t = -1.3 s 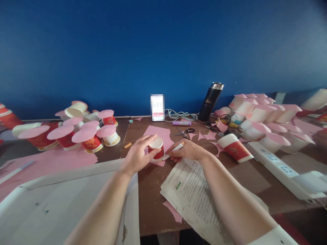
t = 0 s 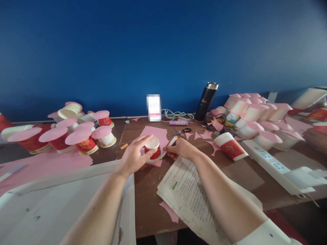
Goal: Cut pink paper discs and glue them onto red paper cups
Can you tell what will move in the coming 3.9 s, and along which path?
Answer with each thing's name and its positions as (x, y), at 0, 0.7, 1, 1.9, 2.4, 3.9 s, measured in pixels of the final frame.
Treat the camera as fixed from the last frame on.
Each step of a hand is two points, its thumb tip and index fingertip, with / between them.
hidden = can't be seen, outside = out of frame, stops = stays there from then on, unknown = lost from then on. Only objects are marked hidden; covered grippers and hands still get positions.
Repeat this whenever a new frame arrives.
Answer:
white marker with orange end: (171, 144) (172, 139) (172, 138) (170, 135) (168, 134) (163, 131)
right hand: (162, 149)/(168, 153) (163, 144)/(168, 149) (164, 143)/(168, 148) (164, 139)/(167, 144) (162, 138)/(164, 142) (155, 136)/(160, 141)

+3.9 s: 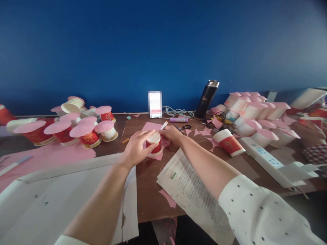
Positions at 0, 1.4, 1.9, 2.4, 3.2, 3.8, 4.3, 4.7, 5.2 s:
white marker with orange end: (163, 127) (142, 128) (138, 131) (140, 128) (157, 161) stops
right hand: (156, 131)/(161, 136) (144, 136)/(145, 136) (144, 139)/(144, 140) (141, 136)/(142, 137) (151, 162)/(147, 161) (149, 160)/(147, 156) (149, 159)/(147, 157) (149, 160)/(147, 157) (153, 161)/(150, 158)

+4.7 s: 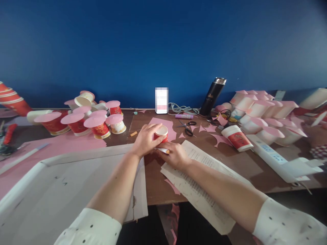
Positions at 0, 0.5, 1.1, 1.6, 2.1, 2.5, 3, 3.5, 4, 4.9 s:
red paper cup: (161, 134) (161, 135) (161, 135) (162, 135) (162, 136) (163, 135) (160, 116) (147, 105) (151, 104) (153, 106)
white marker with orange end: (163, 150) (165, 151) (172, 150) (175, 146) (180, 140) (185, 135) (191, 132) (181, 137) (183, 136) (184, 134)
left hand: (165, 135)/(163, 125) (165, 135)/(163, 125) (165, 136)/(164, 125) (166, 136)/(163, 125) (166, 136)/(164, 125) (166, 135)/(164, 125) (151, 123)/(143, 110) (139, 122)/(133, 111) (140, 124)/(135, 115) (136, 133)/(135, 134)
right hand: (157, 151)/(155, 149) (161, 152)/(157, 149) (165, 151)/(162, 149) (170, 146)/(167, 147) (174, 142)/(172, 145) (178, 136)/(177, 141) (182, 131)/(180, 134) (175, 136)/(172, 140) (177, 135)/(173, 134) (178, 133)/(175, 129)

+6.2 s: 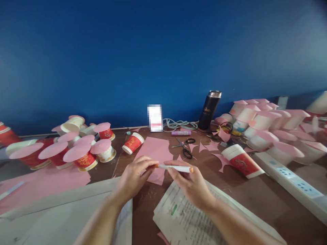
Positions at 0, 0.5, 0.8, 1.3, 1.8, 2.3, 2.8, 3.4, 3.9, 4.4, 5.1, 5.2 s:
white marker with orange end: (176, 168) (176, 164) (175, 163) (176, 161) (176, 162) (176, 164) (176, 163) (177, 160) (190, 149) (194, 145) (203, 147) (203, 147)
orange marker cap: (155, 165) (157, 166) (157, 166) (159, 167) (160, 170) (160, 171) (161, 170) (165, 172) (186, 149) (186, 145) (190, 147) (190, 147)
left hand: (154, 168)/(160, 163) (157, 168)/(160, 165) (156, 168)/(161, 164) (158, 170)/(163, 166) (161, 171)/(165, 172) (162, 172)/(165, 179) (162, 172)/(167, 173) (161, 169)/(163, 169) (144, 160)/(147, 159) (138, 160)/(140, 159) (138, 163)/(135, 159) (138, 163)/(135, 160)
right hand: (169, 168)/(163, 164) (171, 163)/(166, 163) (172, 161)/(166, 166) (174, 159)/(169, 165) (173, 161)/(168, 168) (172, 163)/(169, 174) (170, 162)/(168, 170) (169, 163)/(172, 171) (192, 145)/(191, 150) (193, 146)/(191, 145) (189, 154)/(188, 154) (188, 155)/(188, 154)

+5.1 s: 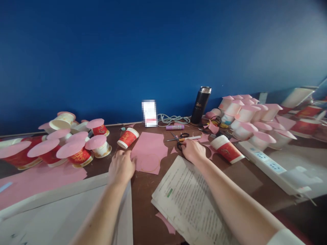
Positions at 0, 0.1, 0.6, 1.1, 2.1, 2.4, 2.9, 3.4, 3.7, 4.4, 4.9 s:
red paper cup: (128, 137) (128, 137) (128, 137) (128, 137) (131, 137) (131, 131) (138, 131) (136, 142) (140, 144) (143, 139) (143, 139)
white marker with orange end: (192, 137) (192, 137) (192, 137) (192, 137) (192, 137) (192, 137) (189, 139) (190, 141) (179, 132) (169, 155) (170, 154)
orange marker cap: (182, 139) (182, 139) (182, 139) (182, 139) (182, 139) (182, 139) (182, 141) (184, 139) (177, 128) (158, 145) (151, 147)
black-handled scissors: (178, 140) (179, 140) (166, 129) (169, 130) (176, 136) (169, 142) (170, 146) stops
left hand: (135, 156)/(132, 153) (135, 156)/(132, 153) (136, 157)/(131, 153) (129, 151)/(128, 151) (130, 145)/(121, 134) (133, 141)/(121, 131) (134, 138)/(124, 131) (136, 139)/(127, 132) (143, 143)/(135, 134) (150, 147)/(157, 137) (151, 149)/(155, 140)
right hand: (182, 146)/(182, 146) (181, 146)/(182, 145) (168, 135)/(166, 134) (171, 139)/(171, 138) (177, 142)/(177, 141) (173, 148)/(175, 146) (188, 140)/(184, 136) (187, 142)/(188, 140) (179, 133)/(179, 132) (163, 143)/(163, 147) (158, 154)/(153, 144)

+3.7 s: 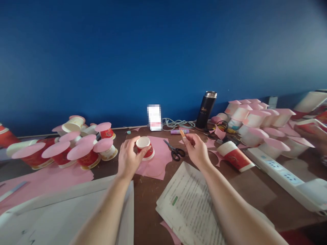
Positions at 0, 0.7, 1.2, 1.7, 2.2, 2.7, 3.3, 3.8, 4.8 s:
red paper cup: (145, 148) (149, 143) (149, 143) (149, 143) (149, 143) (148, 149) (155, 146) (166, 141) (157, 141)
white marker with orange end: (184, 137) (174, 161) (176, 160) (211, 167) (174, 169) (177, 161) (172, 157) (181, 149) (181, 150)
orange marker cap: (182, 133) (163, 150) (157, 151) (127, 139) (128, 150) stops
left hand: (148, 147)/(140, 138) (155, 152)/(162, 142) (156, 154)/(160, 145) (133, 143)/(134, 138) (132, 152)/(131, 147) (153, 153)/(143, 139) (157, 151)/(154, 142) (148, 143)/(152, 149) (156, 151)/(157, 150)
right hand: (184, 138)/(184, 137) (168, 148)/(168, 152) (163, 160)/(159, 149) (180, 158)/(174, 155) (163, 163)/(155, 156) (165, 156)/(164, 147) (158, 159)/(165, 142) (171, 144)/(172, 139) (175, 144)/(175, 138)

